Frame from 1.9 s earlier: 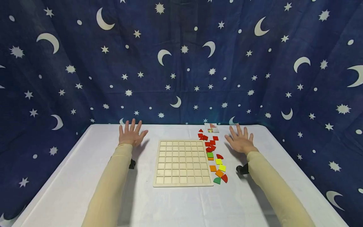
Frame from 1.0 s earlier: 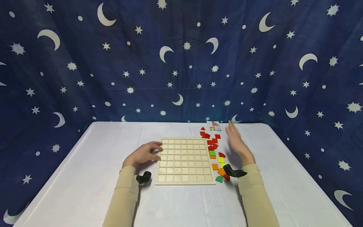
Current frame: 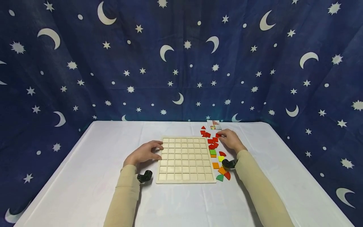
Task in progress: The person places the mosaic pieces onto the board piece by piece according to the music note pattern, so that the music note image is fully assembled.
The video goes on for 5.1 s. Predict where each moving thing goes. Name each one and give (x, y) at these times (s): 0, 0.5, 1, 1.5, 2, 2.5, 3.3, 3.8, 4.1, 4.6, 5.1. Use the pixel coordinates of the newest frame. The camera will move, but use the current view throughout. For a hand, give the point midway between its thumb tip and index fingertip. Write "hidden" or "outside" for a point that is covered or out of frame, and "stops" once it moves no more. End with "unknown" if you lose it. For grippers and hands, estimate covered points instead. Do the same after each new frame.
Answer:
red square tile: (218, 135) (217, 133) (197, 137) (185, 139) stops
right hand: (220, 136) (219, 134) (199, 137) (187, 140) (185, 140) (185, 138) (214, 135) (206, 129) (207, 129) stops

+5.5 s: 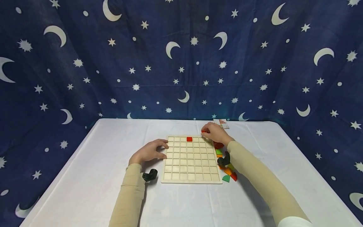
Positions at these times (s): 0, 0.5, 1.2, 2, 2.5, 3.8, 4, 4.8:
red triangle tile: (204, 132) (196, 138) stops
red square tile: (222, 139) (222, 139) (222, 139) (221, 139) (222, 137) (191, 144) stops
right hand: (203, 133) (196, 141) (195, 140) (223, 138) (224, 139) (192, 145) (190, 145) (194, 138)

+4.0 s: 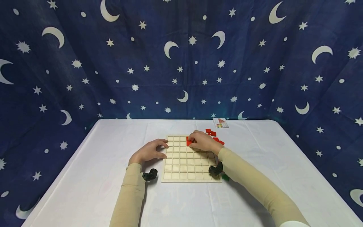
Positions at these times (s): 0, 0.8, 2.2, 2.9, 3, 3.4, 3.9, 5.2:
red square tile: (213, 134) (213, 134) (213, 133) (213, 132) (211, 131) (198, 140) (196, 144) (196, 144)
right hand: (190, 144) (194, 138) (214, 134) (213, 132) (210, 133) (198, 142) (196, 144) (228, 140)

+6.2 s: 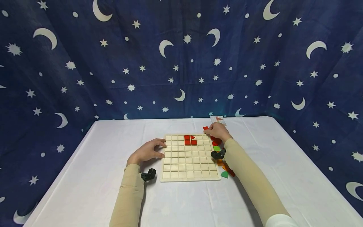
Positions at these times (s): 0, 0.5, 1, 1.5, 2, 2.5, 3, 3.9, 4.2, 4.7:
red triangle tile: (206, 132) (214, 132) (215, 132) (215, 131) (208, 133) (201, 139) (199, 142) stops
right hand: (209, 133) (215, 132) (216, 133) (217, 133) (208, 136) (201, 142) (200, 143) (202, 138) (215, 129) (220, 135)

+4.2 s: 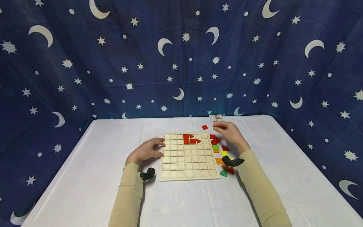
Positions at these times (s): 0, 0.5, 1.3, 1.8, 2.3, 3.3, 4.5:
red square tile: (213, 136) (213, 136) (213, 135) (212, 134) (193, 143) (186, 146) (187, 147)
right hand: (214, 128) (219, 134) (215, 135) (214, 135) (194, 143) (189, 146) (207, 127)

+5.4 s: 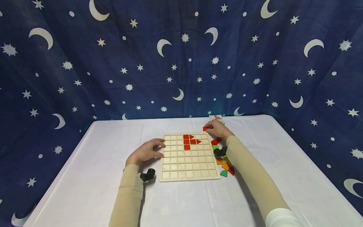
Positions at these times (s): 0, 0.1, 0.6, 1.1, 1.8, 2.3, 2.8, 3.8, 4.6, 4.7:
red square tile: (205, 129) (205, 129) (206, 129) (207, 125) (201, 134) (194, 146) stops
right hand: (207, 129) (207, 129) (207, 129) (209, 126) (201, 135) (195, 147) (195, 148) (217, 134) (219, 140) (218, 140)

